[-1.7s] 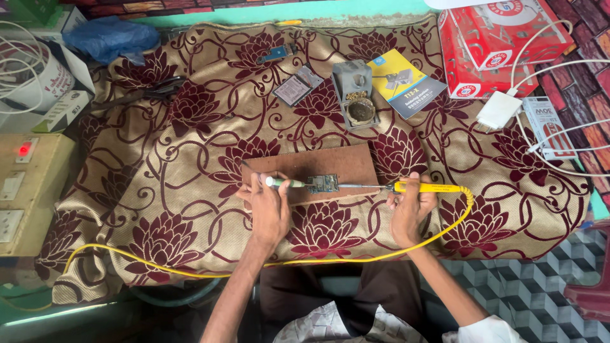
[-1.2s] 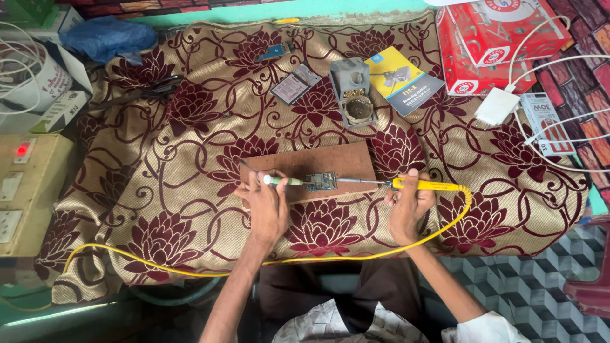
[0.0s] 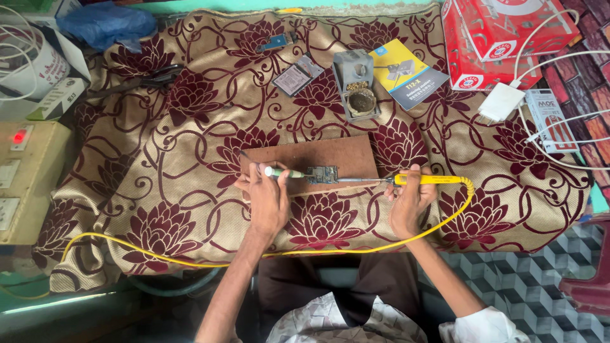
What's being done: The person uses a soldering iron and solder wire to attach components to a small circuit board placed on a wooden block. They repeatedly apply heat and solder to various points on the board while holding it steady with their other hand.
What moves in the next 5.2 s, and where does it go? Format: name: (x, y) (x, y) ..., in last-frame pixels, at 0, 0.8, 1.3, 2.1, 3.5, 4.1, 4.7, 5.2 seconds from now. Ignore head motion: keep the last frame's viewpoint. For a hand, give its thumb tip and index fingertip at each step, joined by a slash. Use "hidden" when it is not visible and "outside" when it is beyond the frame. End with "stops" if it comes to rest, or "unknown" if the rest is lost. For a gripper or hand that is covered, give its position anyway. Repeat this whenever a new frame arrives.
yellow soldering iron: (401, 179) (397, 174) (396, 171) (398, 177) (398, 174) (392, 173) (396, 172) (392, 168)
green and white screwdriver: (284, 173) (284, 173) (283, 173) (283, 174) (282, 173) (276, 172) (285, 178) (301, 181)
left hand: (286, 172)/(282, 171) (285, 171)/(283, 171) (285, 171)/(282, 170) (283, 172)/(279, 170) (283, 172)/(283, 168) (273, 176)/(276, 168) (275, 176)/(285, 178) (292, 192)/(300, 176)
right hand: (413, 168)/(405, 178) (409, 165)/(398, 171) (404, 166)/(396, 168) (411, 166)/(400, 175) (411, 163)/(400, 173) (405, 173)/(394, 170) (407, 167)/(399, 168) (400, 165)/(391, 167)

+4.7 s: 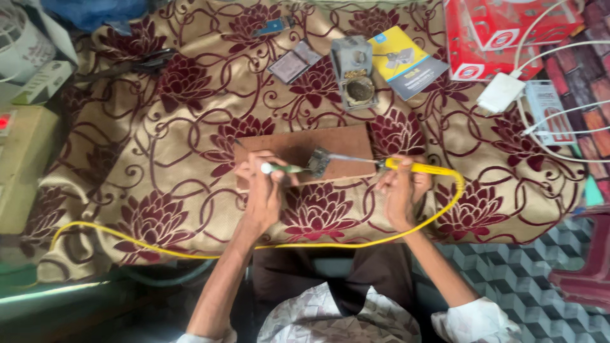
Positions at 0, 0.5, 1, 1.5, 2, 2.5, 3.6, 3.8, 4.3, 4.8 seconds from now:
yellow soldering iron: (393, 164) (389, 160) (389, 164) (387, 159) (384, 160) (384, 162) (382, 166) stops
green and white screwdriver: (281, 169) (297, 172) (286, 162) (290, 166) (285, 164) (286, 164) (288, 169) stops
left hand: (271, 166)/(281, 169) (288, 183)/(296, 167) (277, 173)/(286, 162) (287, 172)/(288, 164) (275, 165)/(285, 160) (279, 167)/(287, 163) (284, 181)/(288, 168) stops
right hand: (404, 158)/(396, 159) (398, 156)/(388, 159) (402, 157)/(389, 160) (396, 153)/(386, 158) (390, 153)/(382, 162) (391, 153)/(384, 166) (388, 159)/(384, 170) (387, 158)/(382, 170) (385, 158)/(382, 173) (386, 159)/(386, 173)

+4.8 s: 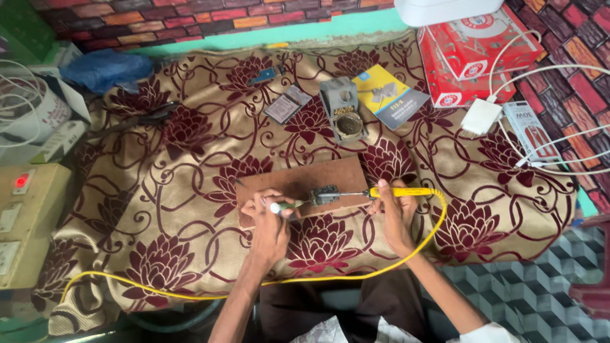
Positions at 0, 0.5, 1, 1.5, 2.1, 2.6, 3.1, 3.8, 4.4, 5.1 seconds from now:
yellow soldering iron: (376, 192) (379, 193) (377, 194) (375, 195) (392, 193) (396, 195) (391, 192) (398, 173) (392, 169) (392, 163)
right hand: (383, 184)/(384, 198) (385, 184)/(385, 200) (383, 184)/(385, 201) (382, 186)/(381, 204) (407, 186)/(393, 190) (411, 185)/(402, 197) (407, 187)/(394, 196) (411, 167)/(400, 168) (406, 154)/(400, 156) (405, 145)/(399, 150)

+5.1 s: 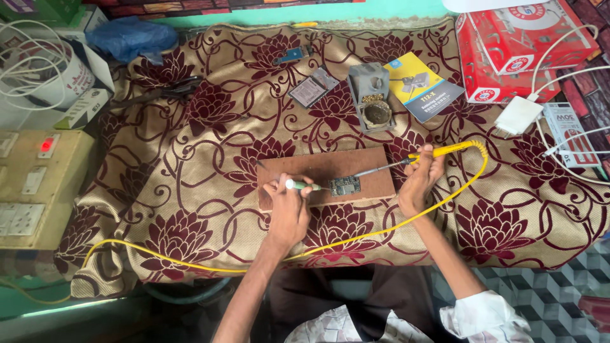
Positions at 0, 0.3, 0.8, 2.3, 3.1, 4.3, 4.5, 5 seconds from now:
yellow soldering iron: (415, 157) (417, 159) (421, 143) (417, 157) (423, 153) (413, 157) (413, 162) (427, 171)
right hand: (431, 140)/(424, 145) (433, 142)/(426, 146) (428, 131)/(423, 132) (423, 150)/(419, 152) (434, 143)/(427, 146) (413, 150)/(413, 151) (415, 157)/(416, 155) (438, 168)/(433, 169)

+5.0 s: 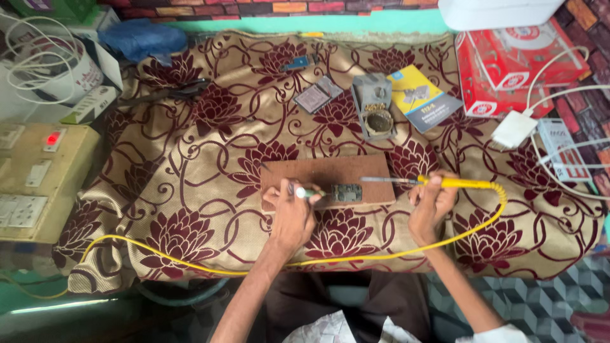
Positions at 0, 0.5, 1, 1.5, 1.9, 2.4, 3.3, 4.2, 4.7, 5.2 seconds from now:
yellow soldering iron: (425, 180) (414, 199) (419, 195) (419, 196) (417, 197) (412, 193) (408, 198) (404, 205) (418, 193) (417, 194)
left hand: (306, 205)/(316, 194) (300, 204)/(308, 194) (298, 203)/(307, 195) (299, 206)/(306, 194) (298, 206)/(310, 197) (300, 203)/(309, 197) (298, 203)/(308, 196) (298, 203)/(307, 196) stops
right hand: (437, 178)/(431, 178) (425, 195)/(420, 195) (428, 196)/(424, 193) (428, 193)/(423, 191) (425, 196)/(422, 192) (418, 190)/(416, 188) (411, 198)/(410, 194) (408, 207)/(411, 201) (428, 187)/(423, 191) (427, 188)/(421, 192)

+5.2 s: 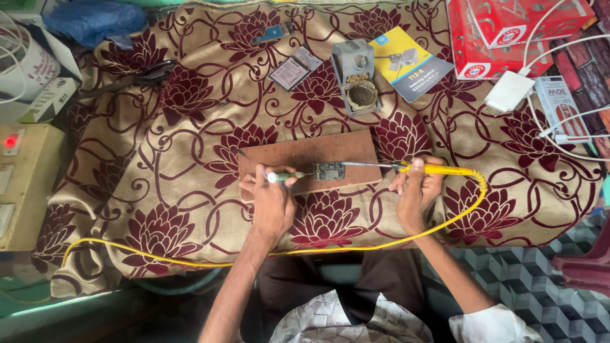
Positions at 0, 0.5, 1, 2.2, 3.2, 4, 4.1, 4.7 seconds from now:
yellow soldering iron: (408, 168) (406, 166) (404, 169) (390, 182) (419, 162) (400, 110) (401, 109) (426, 140)
green and white screwdriver: (285, 176) (286, 178) (291, 183) (296, 197) (293, 193) (293, 189) (294, 189) (296, 177)
left hand: (284, 186)/(290, 179) (284, 189)/(292, 181) (289, 196)/(298, 183) (296, 197)/(296, 186) (294, 206)/(302, 199) (292, 202)/(298, 194) (293, 201)/(298, 190) (291, 188)/(295, 176)
right hand: (418, 161)/(412, 166) (414, 160)/(411, 166) (414, 162)/(411, 168) (393, 184)/(396, 177) (426, 166)/(427, 161) (398, 108)/(401, 103) (399, 108)/(402, 102) (444, 133)/(430, 135)

